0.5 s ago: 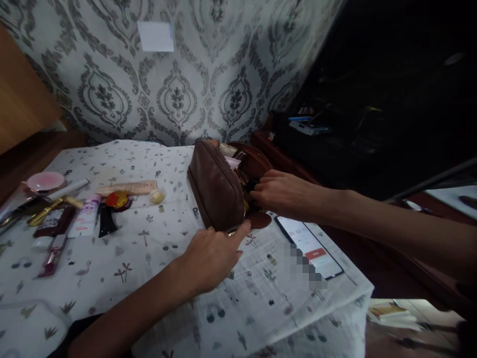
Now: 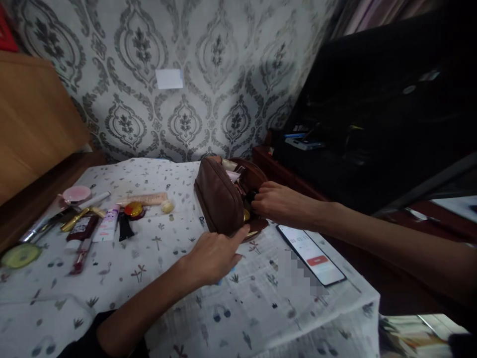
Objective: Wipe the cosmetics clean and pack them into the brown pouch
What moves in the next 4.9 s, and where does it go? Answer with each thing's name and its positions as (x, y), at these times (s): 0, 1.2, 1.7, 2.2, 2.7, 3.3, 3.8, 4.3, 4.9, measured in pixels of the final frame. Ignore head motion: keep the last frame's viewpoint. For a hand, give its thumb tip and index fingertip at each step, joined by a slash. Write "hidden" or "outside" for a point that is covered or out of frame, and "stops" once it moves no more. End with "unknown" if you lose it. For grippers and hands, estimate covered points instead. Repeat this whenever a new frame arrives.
blue cleaning cloth: hidden (174, 247) (97, 219) (87, 240) (77, 241) (88, 227) (105, 222) (158, 249) (159, 248)
dark red tube with white cap: (82, 229) (82, 229) (82, 229) (82, 229) (82, 229) (97, 226) (116, 219) (170, 234) (172, 234)
left hand: (238, 255)/(246, 227) (178, 250)/(175, 243) (99, 215)/(100, 213) (78, 217)/(79, 220) (66, 216)/(62, 217) (102, 229)/(84, 228) (125, 221)/(107, 220) (167, 235)/(161, 232) (163, 237)/(166, 234)
right hand: (259, 208)/(262, 215) (183, 258)/(174, 261) (167, 252)/(163, 254) (167, 255)/(162, 256) (168, 254)/(162, 255) (170, 258)/(162, 258) (165, 260)/(160, 256) (163, 256)/(171, 238) (174, 239)/(174, 233)

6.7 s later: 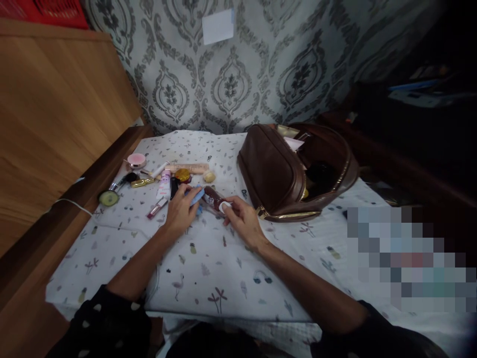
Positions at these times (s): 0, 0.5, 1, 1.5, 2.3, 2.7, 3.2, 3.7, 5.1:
blue cleaning cloth: (198, 200) (203, 201) (208, 206) (210, 211) (194, 201) (211, 210) hidden hidden (196, 206)
dark red tube with white cap: (215, 200) (217, 201) (218, 203) (218, 204) (210, 206) (218, 209) (206, 208) (206, 208) (206, 215)
left hand: (196, 199)/(202, 188) (201, 203)/(209, 193) (205, 207)/(214, 198) (214, 211)/(217, 201) (199, 195)/(198, 199) (216, 210)/(214, 200) (196, 191)/(193, 202) (197, 193)/(194, 202) (205, 199)/(202, 209)
right hand: (221, 204)/(221, 205) (223, 203)/(222, 204) (220, 207)/(217, 199) (219, 210)/(221, 204) (217, 208)/(220, 204) (214, 217)/(215, 207) (213, 216)/(215, 204) (215, 209)/(217, 204) (213, 219)/(210, 212)

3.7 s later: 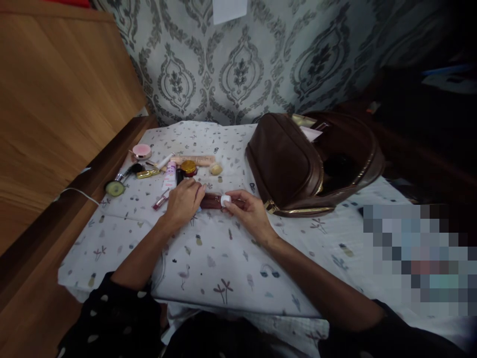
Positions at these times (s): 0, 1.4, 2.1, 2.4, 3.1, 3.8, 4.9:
blue cleaning cloth: hidden (203, 199) (210, 194) (214, 191) hidden hidden (296, 207)
dark red tube with white cap: (213, 201) (213, 208) (221, 201) (220, 204) (442, 151) (358, 155) (375, 155)
left hand: (204, 185)/(200, 195) (213, 191)/(209, 201) (215, 194)/(217, 190) (215, 183)/(211, 195) (321, 212)/(323, 201) (322, 224)/(333, 204) (295, 207)/(321, 195)
right hand: (223, 202)/(225, 197) (221, 212)/(218, 204) (227, 202)/(227, 196) (225, 210)/(221, 199) outside (368, 145)/(371, 148) (370, 131)/(386, 149)

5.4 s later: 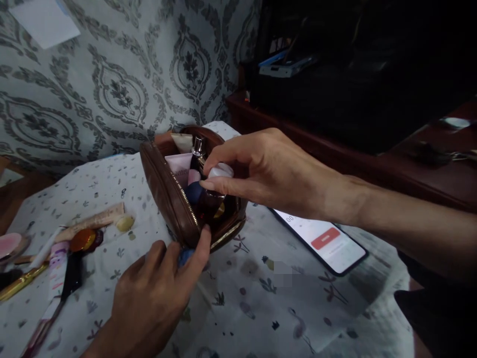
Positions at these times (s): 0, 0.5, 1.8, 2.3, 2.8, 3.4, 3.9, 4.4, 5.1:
blue cleaning cloth: (185, 258) (181, 262) (178, 262) (180, 261) (181, 262) (183, 261) (184, 260) (183, 261) (177, 264)
dark red tube with white cap: (213, 191) (202, 207) (204, 212) (203, 206) (198, 200) (201, 208) (207, 212) stops
left hand: (177, 258)/(205, 231) (177, 261)/(200, 234) (181, 259)/(198, 234) (186, 258)/(199, 234) stops
right hand: (204, 182)/(205, 181) (207, 206)/(182, 205) (199, 224)/(194, 223) (202, 209)/(195, 219) (195, 202)/(188, 210) (200, 217)/(187, 222) (209, 220)/(198, 222) (209, 218)/(203, 229) (215, 214)/(209, 227)

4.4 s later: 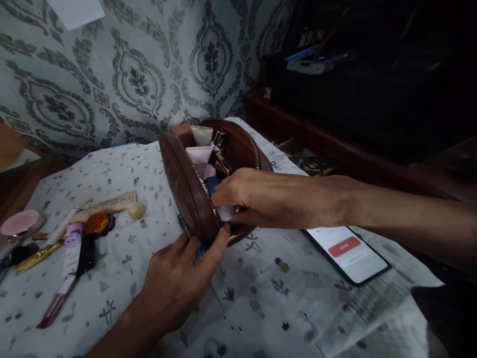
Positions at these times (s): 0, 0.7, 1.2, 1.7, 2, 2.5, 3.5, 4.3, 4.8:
blue cleaning cloth: (200, 255) (195, 257) (198, 260) (197, 281) hidden hidden hidden (58, 256) hidden
left hand: (205, 252)/(223, 226) (205, 250)/(222, 227) (205, 248)/(202, 217) (204, 271)/(205, 248) (208, 293)/(218, 278) (183, 300)/(191, 283) (70, 256)/(79, 249) (60, 254)/(66, 247) (59, 254)/(61, 239)
right hand: (230, 214)/(224, 225) (239, 211)/(231, 223) (232, 204)/(225, 219) (259, 198)/(240, 203) (267, 229)/(244, 220) (225, 288)/(203, 277) (127, 286)/(130, 286) (126, 289)/(130, 291) (125, 291)/(131, 291)

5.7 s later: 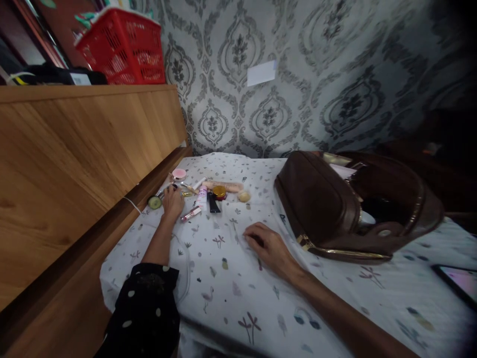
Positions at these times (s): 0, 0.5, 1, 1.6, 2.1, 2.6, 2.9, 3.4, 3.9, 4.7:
blue cleaning cloth: hidden (181, 196) (231, 223) (229, 225) (236, 232) (240, 234) (241, 234) (242, 235) (234, 226) (234, 226)
gold mascara tube: (186, 194) (188, 193) (251, 220) (247, 228) (256, 224) (253, 229) (253, 228) (253, 228) (247, 231) (249, 231)
left hand: (181, 196)/(182, 192) (183, 196)/(183, 192) (244, 221)/(245, 215) (241, 214)/(240, 213) (251, 220)/(251, 223) (255, 222)/(243, 230) (254, 223)/(248, 226) (254, 225)/(255, 215) (244, 212)/(243, 218) (246, 213)/(244, 217)
right hand: (249, 236)/(244, 240) (249, 237)/(245, 240) (254, 223)/(249, 219) (252, 228)/(248, 225) (259, 223)/(261, 217) (257, 225)/(247, 227) (254, 233)/(241, 220) (246, 242)/(240, 225) (245, 243)/(244, 231) (249, 240)/(252, 234)

